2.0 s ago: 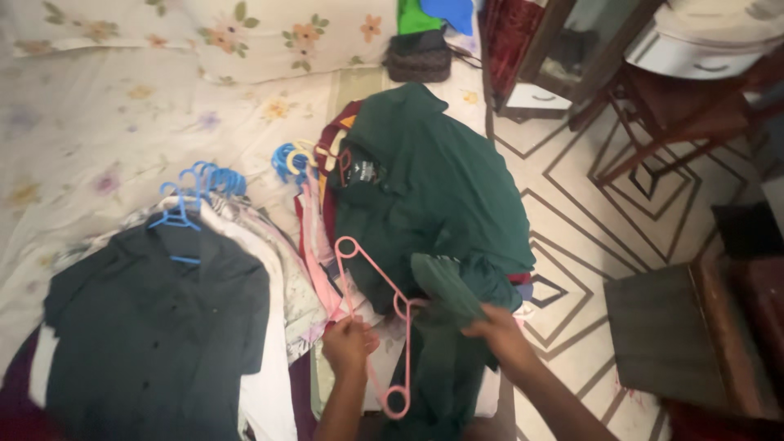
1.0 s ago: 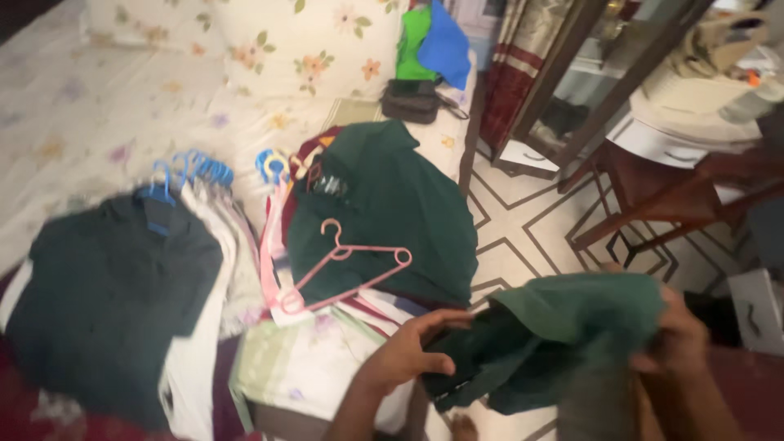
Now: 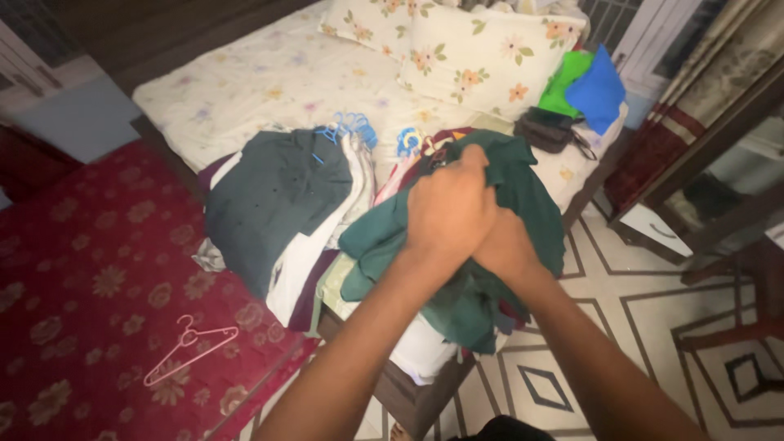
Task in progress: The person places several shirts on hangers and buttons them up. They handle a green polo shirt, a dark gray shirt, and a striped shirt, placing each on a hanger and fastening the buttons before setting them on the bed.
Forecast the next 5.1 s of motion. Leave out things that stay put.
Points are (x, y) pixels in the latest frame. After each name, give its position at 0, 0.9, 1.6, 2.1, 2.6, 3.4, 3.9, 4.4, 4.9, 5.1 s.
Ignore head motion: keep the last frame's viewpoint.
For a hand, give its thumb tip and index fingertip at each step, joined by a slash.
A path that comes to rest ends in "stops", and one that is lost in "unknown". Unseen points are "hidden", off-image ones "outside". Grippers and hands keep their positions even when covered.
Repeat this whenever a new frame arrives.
dark green polo shirt: (447, 288) (461, 189) (516, 186) (443, 256) (444, 272) (422, 217) (490, 265) (429, 215) (465, 215) (489, 255)
left hand: (485, 184)/(476, 162) (593, 212)/(564, 215) (531, 265)/(518, 258) (387, 199)/(365, 210) (440, 176)/(431, 174) (527, 208)/(519, 198) (513, 163)/(507, 179) (304, 165)/(314, 156) (485, 148)/(487, 145) (521, 187)/(505, 166)
right hand: (458, 220)/(468, 213) (452, 165)/(454, 162) (446, 124)/(437, 130) (460, 205)/(438, 207) (468, 202)/(463, 191) (449, 190)/(443, 189) (418, 180)/(397, 189) (503, 219)/(516, 222) (455, 205)/(452, 195) (446, 202)/(445, 176)

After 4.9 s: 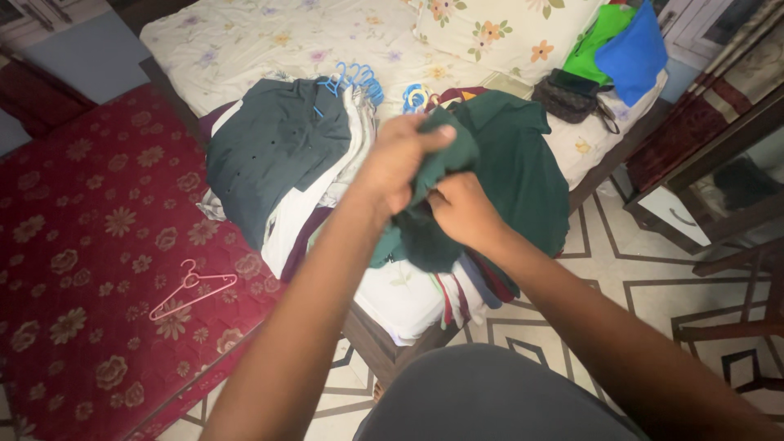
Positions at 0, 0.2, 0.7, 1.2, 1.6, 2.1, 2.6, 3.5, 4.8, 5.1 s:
dark green polo shirt: (431, 202) (459, 245) (442, 227) (444, 249) (460, 231) (486, 215) (451, 231) (407, 201) (450, 224) (418, 228)
left hand: (449, 131)/(456, 128) (484, 177)/(475, 152) (454, 168)/(444, 158) (487, 205)/(465, 199) (609, 299)/(569, 286) (488, 174)/(446, 156) (455, 142)/(417, 151) (297, 78)/(309, 81) (364, 183)/(355, 192) (345, 165)/(323, 169)
right hand: (426, 191)/(425, 179) (427, 186)/(428, 158) (444, 177)/(438, 173) (433, 184)/(425, 165) (431, 179)/(430, 160) (431, 151)/(428, 131) (417, 176)/(394, 170) (542, 114)/(550, 121) (506, 57)/(512, 69) (502, 65)/(511, 76)

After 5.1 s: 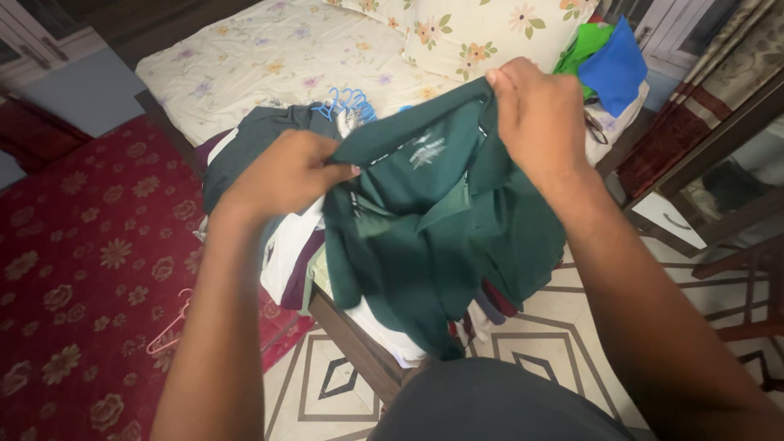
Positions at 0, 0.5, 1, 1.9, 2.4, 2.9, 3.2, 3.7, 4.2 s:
dark green polo shirt: (423, 233) (413, 249) (391, 285) (383, 277) (397, 253) (394, 250) (386, 256) (379, 269) (370, 278)
pink plastic hanger with ring ends: (398, 201) (398, 201) (398, 201) (440, 212) (443, 219) (449, 162) (441, 171) (416, 195) (413, 208)
left hand: (350, 174)/(328, 179) (299, 146)/(293, 148) (244, 272)/(272, 263) (349, 231)/(336, 224) (363, 233)/(358, 235) (352, 209)/(350, 207) (351, 200)/(350, 200) (364, 213)/(356, 207) (351, 210)/(340, 204)
right hand: (497, 74)/(506, 84) (493, 102)/(477, 115) (520, 227)/(494, 199) (471, 222)/(475, 205) (453, 226)/(456, 217) (458, 156)/(471, 172) (443, 164)/(463, 171) (424, 195)/(429, 195) (428, 207)/(439, 213)

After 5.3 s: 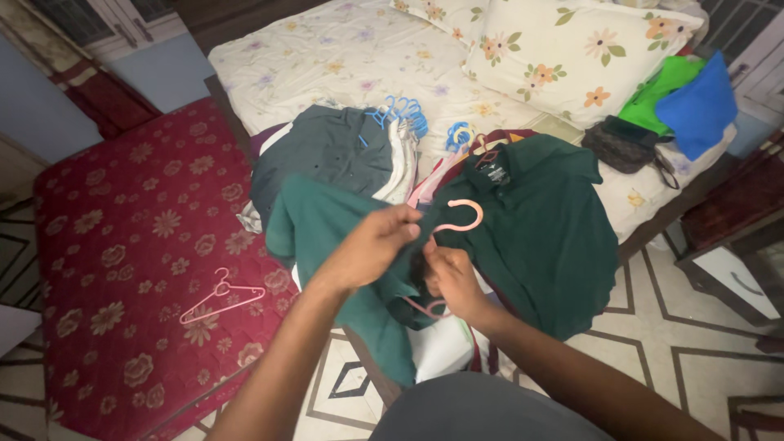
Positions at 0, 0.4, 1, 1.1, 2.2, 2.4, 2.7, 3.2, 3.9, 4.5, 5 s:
dark green polo shirt: (349, 263) (370, 237) (380, 201) (386, 207) (418, 245) (406, 247) (415, 249) (430, 264) (441, 272) (438, 279) (437, 286)
pink plastic hanger with ring ends: (429, 260) (432, 200) (441, 153) (441, 152) (436, 174) (425, 161) (440, 164) (442, 177) (460, 189) stops
left hand: (422, 227)/(430, 226) (410, 154)/(396, 117) (386, 113)/(376, 91) (383, 119)/(375, 97) (386, 166)/(369, 165) (378, 158)/(363, 160) (405, 183)/(391, 181) (399, 186)/(386, 183) (416, 198)/(399, 197) (412, 217)/(396, 203) (408, 200)/(396, 199)
right hand: (432, 246)/(437, 274) (445, 177)/(453, 212) (445, 205)/(461, 196) (450, 197)/(473, 195) (520, 177)/(520, 168) (511, 180)/(512, 175) (484, 161)/(474, 145) (487, 193)/(494, 163) (484, 212)/(489, 200) (498, 193)/(517, 196) (552, 244)/(514, 173)

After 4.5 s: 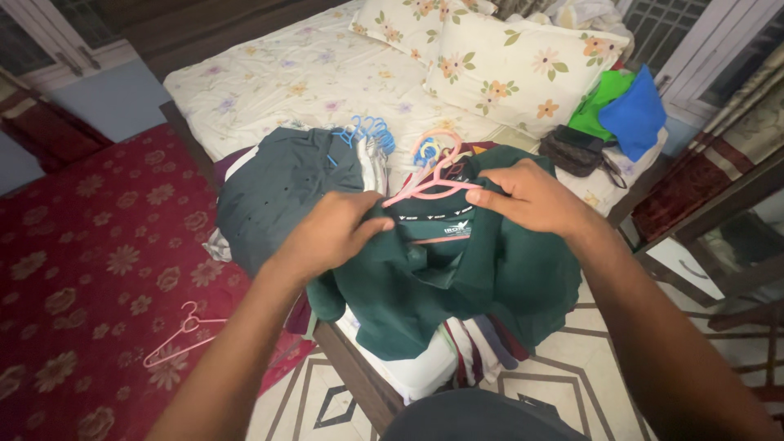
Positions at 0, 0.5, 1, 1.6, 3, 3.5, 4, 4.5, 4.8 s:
dark green polo shirt: (423, 282) (423, 288) (423, 288) (498, 310) (603, 257) (500, 230) (505, 225) (501, 209) (497, 212)
pink plastic hanger with ring ends: (436, 191) (438, 189) (462, 187) (563, 217) (585, 183) (455, 167) (455, 176) (451, 161) (442, 162)
left hand: (393, 224)/(377, 212) (389, 207)/(376, 208) (410, 205)/(384, 205) (450, 277)/(449, 248) (534, 262)/(516, 268) (426, 209)/(420, 208) (446, 205)/(429, 200) (430, 195)/(419, 191) (423, 180)/(409, 179)
right hand: (471, 195)/(488, 197) (525, 237)/(484, 175) (521, 213)/(504, 182) (644, 242)/(622, 212) (645, 177)/(625, 166) (486, 158)/(479, 154) (488, 168)/(476, 158) (483, 149)/(475, 141) (475, 153)/(466, 148)

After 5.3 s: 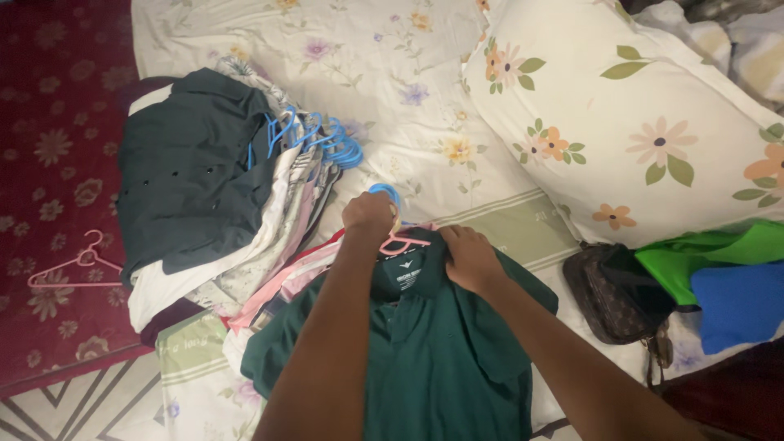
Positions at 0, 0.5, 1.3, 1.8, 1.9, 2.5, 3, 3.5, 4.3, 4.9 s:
dark green polo shirt: (429, 349) (428, 349) (422, 354) (421, 366) (425, 367) (421, 363) (419, 366) stops
left hand: (389, 212)/(385, 207) (380, 196)/(381, 191) (394, 326)/(393, 312) (391, 307)/(393, 305) (392, 310)/(395, 307) (393, 310)/(392, 307) (403, 309)/(399, 311) (402, 315)/(403, 315) (403, 307)/(403, 312) (402, 308)/(398, 313)
right hand: (450, 259)/(441, 232) (452, 247)/(452, 227) (398, 306)/(415, 318) (399, 309)/(413, 311) (398, 308)/(412, 311) (406, 307)/(413, 304) (414, 313)/(413, 309) (418, 310)/(411, 306) (407, 321)/(412, 316) (408, 318)/(412, 314)

